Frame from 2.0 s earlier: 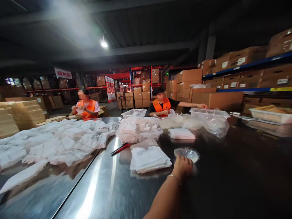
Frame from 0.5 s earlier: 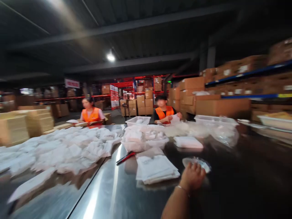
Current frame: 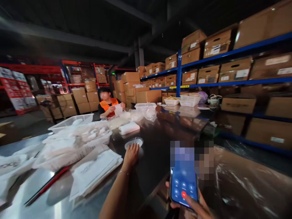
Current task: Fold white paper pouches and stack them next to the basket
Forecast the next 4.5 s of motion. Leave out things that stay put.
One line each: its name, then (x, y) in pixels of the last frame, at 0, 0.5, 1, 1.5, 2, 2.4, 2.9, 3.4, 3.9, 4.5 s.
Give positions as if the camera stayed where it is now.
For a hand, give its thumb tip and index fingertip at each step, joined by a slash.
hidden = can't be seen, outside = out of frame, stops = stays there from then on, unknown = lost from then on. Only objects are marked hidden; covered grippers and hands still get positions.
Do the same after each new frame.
smartphone: (184, 179) (185, 182) (182, 182) (184, 183) (182, 184) (193, 190) (188, 189) (188, 188) (183, 186) (175, 168)
right hand: (183, 193)/(183, 176) (186, 193)/(186, 178) (184, 200)/(184, 176) (185, 195)/(185, 177) (194, 192)/(182, 177) (212, 185)/(186, 171) (207, 184)/(182, 172) (204, 182)/(181, 171) (195, 179)/(179, 171) (178, 164)/(177, 172)

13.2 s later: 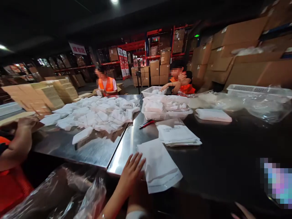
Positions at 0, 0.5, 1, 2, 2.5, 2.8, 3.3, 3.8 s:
white paper pouch: (158, 164) (158, 166) (163, 173) (161, 166) (160, 167) (160, 167) (163, 162) (157, 163)
left hand: (139, 168)/(145, 159) (151, 176)/(158, 169) (153, 180)/(160, 174) (143, 164)/(145, 174) (142, 165)/(146, 173) (142, 165)/(144, 172) (166, 165)/(166, 155) (154, 164)/(153, 152)

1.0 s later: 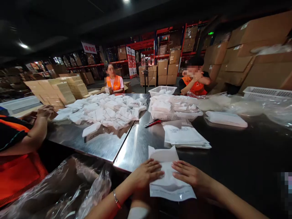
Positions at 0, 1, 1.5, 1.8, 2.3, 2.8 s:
white paper pouch: (168, 174) (166, 167) (166, 168) (165, 167) (168, 162) (162, 163)
left hand: (158, 179)/(165, 174) (148, 163)/(150, 172) (147, 163)/(150, 172) (147, 164)/(148, 170) (171, 166)/(172, 156) (159, 164)/(158, 152)
right hand: (182, 185)/(172, 177) (182, 164)/(182, 174) (181, 164)/(182, 175) (179, 161)/(182, 174) (178, 160)/(180, 161) (164, 159)/(164, 150)

